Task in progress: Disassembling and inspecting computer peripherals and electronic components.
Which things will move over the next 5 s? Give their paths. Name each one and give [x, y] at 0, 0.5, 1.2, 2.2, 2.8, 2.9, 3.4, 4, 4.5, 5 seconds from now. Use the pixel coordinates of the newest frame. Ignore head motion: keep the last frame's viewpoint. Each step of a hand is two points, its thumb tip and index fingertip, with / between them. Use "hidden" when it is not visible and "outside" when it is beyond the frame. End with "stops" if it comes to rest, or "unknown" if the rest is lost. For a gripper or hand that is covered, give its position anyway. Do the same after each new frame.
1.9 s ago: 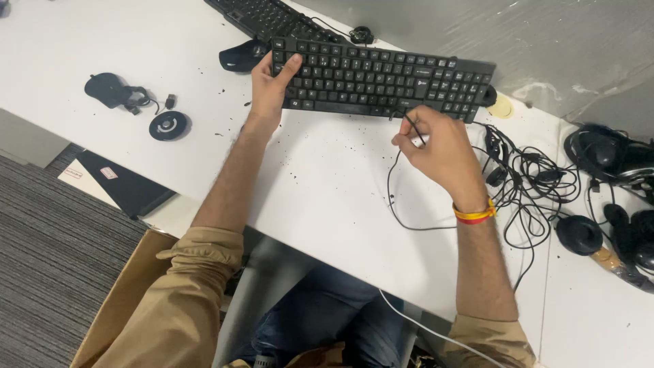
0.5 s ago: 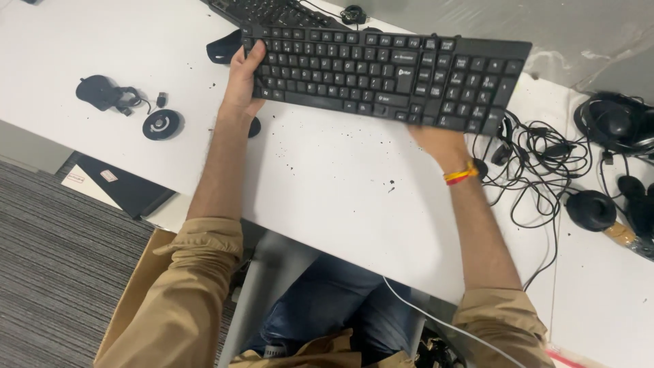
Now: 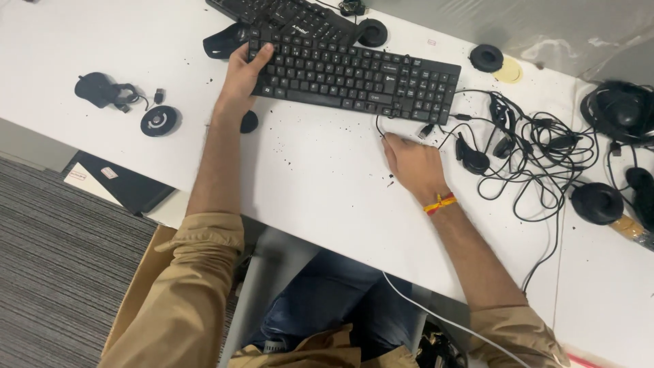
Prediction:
black wired keyboard with white labels on its underside: [353, 78] [350, 97] [369, 110] [381, 95] [366, 102] [369, 104] [372, 105] [408, 97] [381, 79] [357, 95]
left hand: [271, 46]/[274, 47] [262, 81]/[264, 62] [261, 69]/[269, 75] [278, 95]/[282, 79] [267, 100]/[268, 90] [267, 108]/[271, 94] [258, 85]/[265, 86] [282, 122]/[294, 125] [272, 85]/[284, 81] [263, 80]/[271, 77]
right hand: [385, 145]/[390, 141] [393, 137]/[397, 134] [408, 131]/[413, 119] [410, 131]/[420, 134] [401, 130]/[412, 132] [402, 127]/[416, 133] [409, 124]/[417, 132] [443, 121]/[444, 123] [411, 126]/[413, 123] [393, 138]/[413, 138]

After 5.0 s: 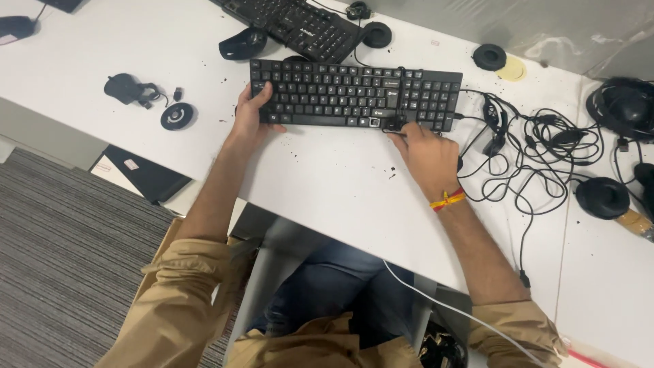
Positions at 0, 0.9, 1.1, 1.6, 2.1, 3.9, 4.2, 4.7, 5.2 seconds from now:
black wired keyboard with white labels on its underside: [355, 96] [353, 94] [358, 94] [357, 98] [360, 100] [396, 106] [372, 72] [354, 80] [358, 110]
left hand: [267, 81]/[275, 79] [276, 81]/[278, 80] [281, 81]/[283, 81] [285, 88]/[283, 85] [273, 79]/[285, 85] [265, 69]/[286, 83] [262, 65]/[283, 73] [266, 62]/[285, 69] [276, 66]/[291, 75]
right hand: [389, 136]/[408, 137] [393, 131]/[414, 140] [394, 133]/[415, 143] [396, 133]/[421, 144] [401, 133]/[425, 143] [419, 103]/[411, 107] [382, 137]/[377, 144] [422, 183]/[427, 179] [465, 110]/[488, 90]

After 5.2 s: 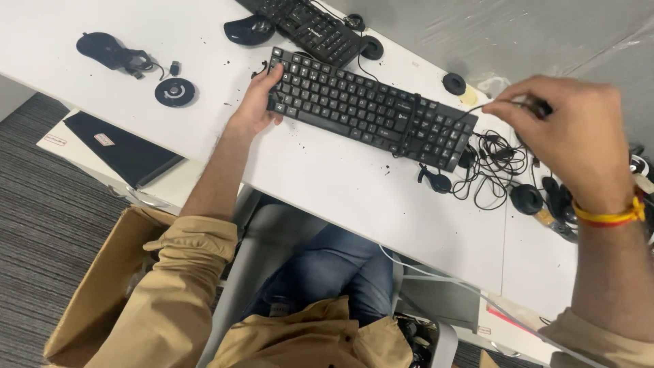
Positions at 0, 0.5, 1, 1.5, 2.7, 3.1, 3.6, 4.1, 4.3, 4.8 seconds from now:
black wired keyboard with white labels on its underside: [370, 109] [376, 127] [360, 84] [363, 77] [346, 129] [323, 167] stops
left hand: [277, 63]/[288, 74] [273, 70]/[286, 82] [253, 65]/[273, 74] [250, 80]/[268, 87] [285, 121]/[265, 123] [358, 117]/[357, 111] [345, 128]/[348, 124] [348, 127]/[346, 119] [348, 134]/[339, 127] [345, 137]/[338, 130]
right hand: [485, 109]/[503, 93] [456, 63]/[456, 65] [396, 115]/[392, 115] [392, 111]/[401, 103] [396, 99]/[405, 91] [365, 115]/[366, 108] [366, 123]/[368, 118] [363, 136]/[362, 131] [363, 134]/[363, 124] [371, 122]/[372, 115]

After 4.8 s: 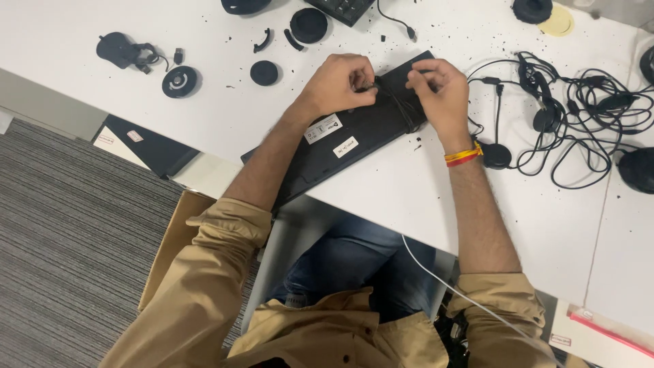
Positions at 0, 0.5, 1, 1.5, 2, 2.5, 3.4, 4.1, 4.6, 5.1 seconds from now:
black wired keyboard with white labels on its underside: [349, 131] [348, 128] [348, 128] [349, 130] [348, 128] [346, 129] [357, 124] [349, 114] [342, 111] [342, 67]
left hand: [375, 94]/[367, 86] [379, 69]/[369, 52] [378, 88]/[392, 68] [385, 89]/[386, 77] [377, 89]/[379, 67] [377, 86]/[383, 80] [372, 150]/[349, 79] [367, 151]/[345, 87] [360, 145]/[336, 80] [304, 36]/[372, 59]
right hand: [409, 75]/[412, 65] [386, 88]/[397, 70] [389, 89]/[392, 74] [390, 91]/[392, 82] [383, 91]/[390, 87] [385, 91]/[390, 91] [439, 65]/[451, 63] [382, 81]/[393, 71] [429, 43]/[456, 21] [403, 66]/[377, 79]

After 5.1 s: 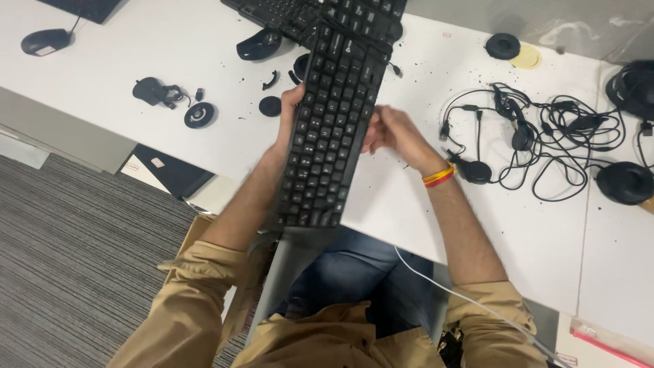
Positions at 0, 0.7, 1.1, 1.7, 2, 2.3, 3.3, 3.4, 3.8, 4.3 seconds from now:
black wired keyboard with white labels on its underside: [335, 107] [384, 98] [398, 98] [224, 212] [170, 313] [163, 325] [176, 336] [177, 335] [198, 326] [191, 351]
left hand: [303, 84]/[360, 101] [354, 120]/[373, 127] [363, 174]/[374, 150] [275, 352]/[244, 262] outside/[180, 328] outside/[161, 337] [157, 353]/[165, 342] [165, 353]/[170, 342] [204, 349]/[200, 348] [187, 336]/[180, 329]
right hand: [387, 105]/[367, 117] [386, 182]/[379, 168] [387, 207]/[386, 183] [300, 260]/[285, 238] [224, 303]/[227, 310] [196, 296]/[211, 311] [212, 277]/[221, 272] [213, 277]/[222, 271] [224, 276]/[228, 268] [219, 277]/[218, 268]

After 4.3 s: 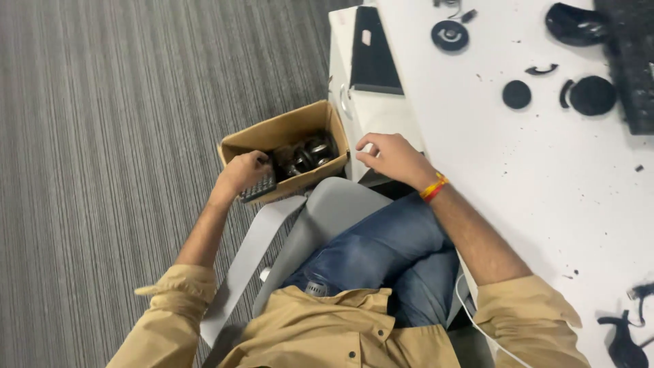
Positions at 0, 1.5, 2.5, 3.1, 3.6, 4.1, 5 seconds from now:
black wired keyboard with large white logo: [632, 61] outside outside outside outside outside outside
left hand: [267, 169]/[263, 158] [619, 26]/[619, 32] outside outside outside outside outside
right hand: [358, 156]/[358, 147] outside outside outside outside outside outside

